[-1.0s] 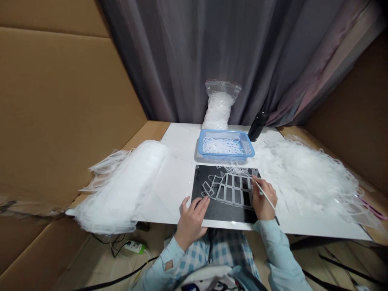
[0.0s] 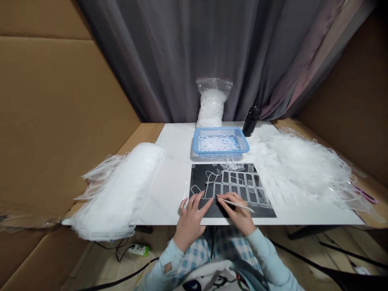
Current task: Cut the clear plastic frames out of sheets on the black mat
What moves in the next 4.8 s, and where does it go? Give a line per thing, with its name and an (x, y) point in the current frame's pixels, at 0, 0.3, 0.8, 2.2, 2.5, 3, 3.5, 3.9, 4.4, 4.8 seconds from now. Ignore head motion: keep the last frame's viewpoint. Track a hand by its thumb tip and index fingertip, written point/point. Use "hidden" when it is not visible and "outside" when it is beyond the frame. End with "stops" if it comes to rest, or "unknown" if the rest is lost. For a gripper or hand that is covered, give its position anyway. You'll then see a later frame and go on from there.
white craft knife: (236, 205) (235, 206) (227, 215) (243, 207) (243, 208) (236, 215) (289, 202) (259, 192) (245, 186) (241, 187)
left hand: (204, 218)/(214, 198) (202, 219)/(214, 198) (204, 220)/(214, 198) (212, 220)/(226, 203) (213, 219)/(225, 203) (213, 219)/(225, 203) (213, 219)/(225, 204) (216, 222)/(228, 213) (231, 206)/(229, 191) (229, 206)/(228, 192)
right hand: (220, 200)/(217, 199) (220, 200)/(217, 200) (219, 202)/(214, 198) (228, 201)/(225, 200) (228, 202)/(225, 200) (228, 204)/(222, 200) (277, 185)/(275, 179) (245, 183)/(241, 184) (230, 183)/(228, 183) (227, 185)/(225, 185)

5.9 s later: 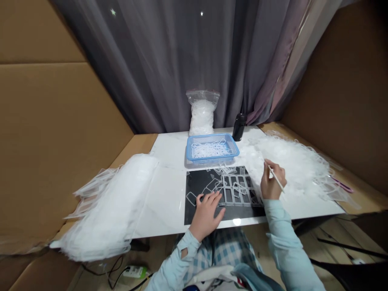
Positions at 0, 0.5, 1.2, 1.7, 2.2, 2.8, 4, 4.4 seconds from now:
white craft knife: (275, 177) (247, 188) (242, 191) (244, 199) (242, 191) (242, 192) (241, 190) (239, 189)
left hand: (223, 209)/(223, 196) (222, 209)/(222, 199) (223, 209)/(225, 198) (223, 208)/(227, 199) (220, 202)/(220, 203) (222, 196)/(221, 197) stops
right hand: (264, 165)/(261, 162) (234, 185)/(231, 186) (228, 193)/(227, 194) (232, 190)/(227, 188) (230, 192)/(227, 192) stops

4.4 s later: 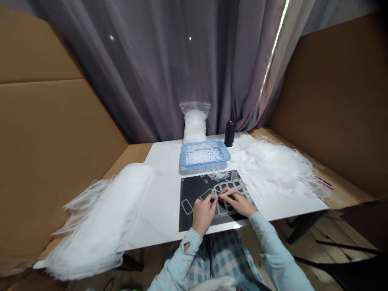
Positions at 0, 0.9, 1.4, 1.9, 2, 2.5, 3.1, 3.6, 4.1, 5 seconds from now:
white craft knife: (231, 192) (234, 193) (236, 194) (233, 204) (230, 206) (233, 187) (232, 193) (231, 193) (233, 189) (235, 193)
left hand: (216, 200)/(216, 202) (198, 196)/(197, 198) (219, 208)/(219, 199) (220, 214)/(221, 204) stops
right hand: (221, 194)/(221, 198) (223, 194)/(222, 197) (222, 195)/(221, 197) (220, 200)/(217, 202) (219, 202)/(216, 202) (226, 180)/(223, 179) (220, 195)/(220, 197) stops

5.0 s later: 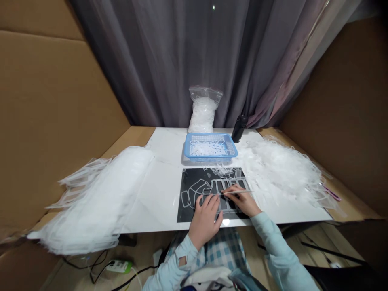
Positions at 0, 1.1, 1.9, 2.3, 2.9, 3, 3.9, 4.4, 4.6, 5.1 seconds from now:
white craft knife: (239, 192) (238, 189) (238, 186) (233, 190) (259, 175) (265, 173) (246, 215) (243, 219) (238, 229) (255, 183)
clear plastic frame sheet: (218, 190) (217, 190) (218, 191) (217, 191) (224, 190) (227, 188) (219, 192) (218, 191) (218, 192) (221, 192)
left hand: (222, 212)/(222, 201) (222, 211)/(223, 201) (222, 211)/(222, 202) (221, 211)/(223, 202) (222, 211)/(222, 202) (222, 211)/(222, 201) (215, 223)/(223, 212) stops
right hand: (225, 193)/(223, 194) (225, 191)/(224, 193) (227, 191)/(226, 192) (224, 193)/(221, 193) (244, 170)/(239, 168) (251, 165)/(247, 162) (230, 211)/(226, 211) (227, 213)/(221, 213) (224, 217)/(217, 213) (243, 172)/(236, 168)

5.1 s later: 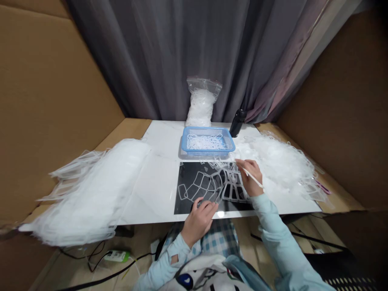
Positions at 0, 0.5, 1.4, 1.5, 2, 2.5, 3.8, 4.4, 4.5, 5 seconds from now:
white craft knife: (252, 177) (249, 194) (239, 219) (240, 209) (257, 178) (255, 187) (239, 189) (235, 186) stops
left hand: (211, 215)/(220, 205) (210, 215)/(222, 204) (207, 214)/(223, 203) (207, 214)/(223, 203) (208, 215)/(222, 204) (219, 218)/(222, 201) (234, 213)/(230, 197) (234, 214)/(228, 194) (233, 213)/(227, 194) (231, 208)/(224, 190)
right hand: (240, 166)/(234, 162) (232, 193)/(229, 193) (228, 207)/(221, 201) (232, 199)/(225, 193) (243, 174)/(240, 173) (238, 183)/(234, 183) (226, 189)/(222, 188) (225, 182)/(221, 183) stops

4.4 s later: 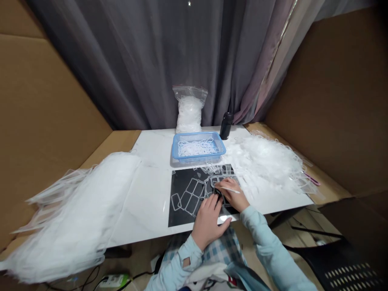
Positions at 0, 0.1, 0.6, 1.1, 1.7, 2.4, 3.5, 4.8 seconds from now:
white craft knife: (228, 189) (229, 188) (230, 189) (228, 189) (228, 188) (226, 194) (239, 180) (233, 193)
left hand: (230, 218)/(223, 199) (229, 218)/(221, 198) (227, 213)/(218, 195) (229, 214)/(218, 195) (230, 214)/(219, 195) (230, 213)/(219, 195) (232, 216)/(224, 192) (216, 208)/(221, 200)
right hand: (217, 187)/(214, 188) (217, 188)/(214, 190) (218, 190)/(215, 191) (217, 189)/(215, 191) (220, 188)/(219, 190) (216, 191)/(212, 191) (225, 182)/(223, 184) (221, 195)/(218, 196)

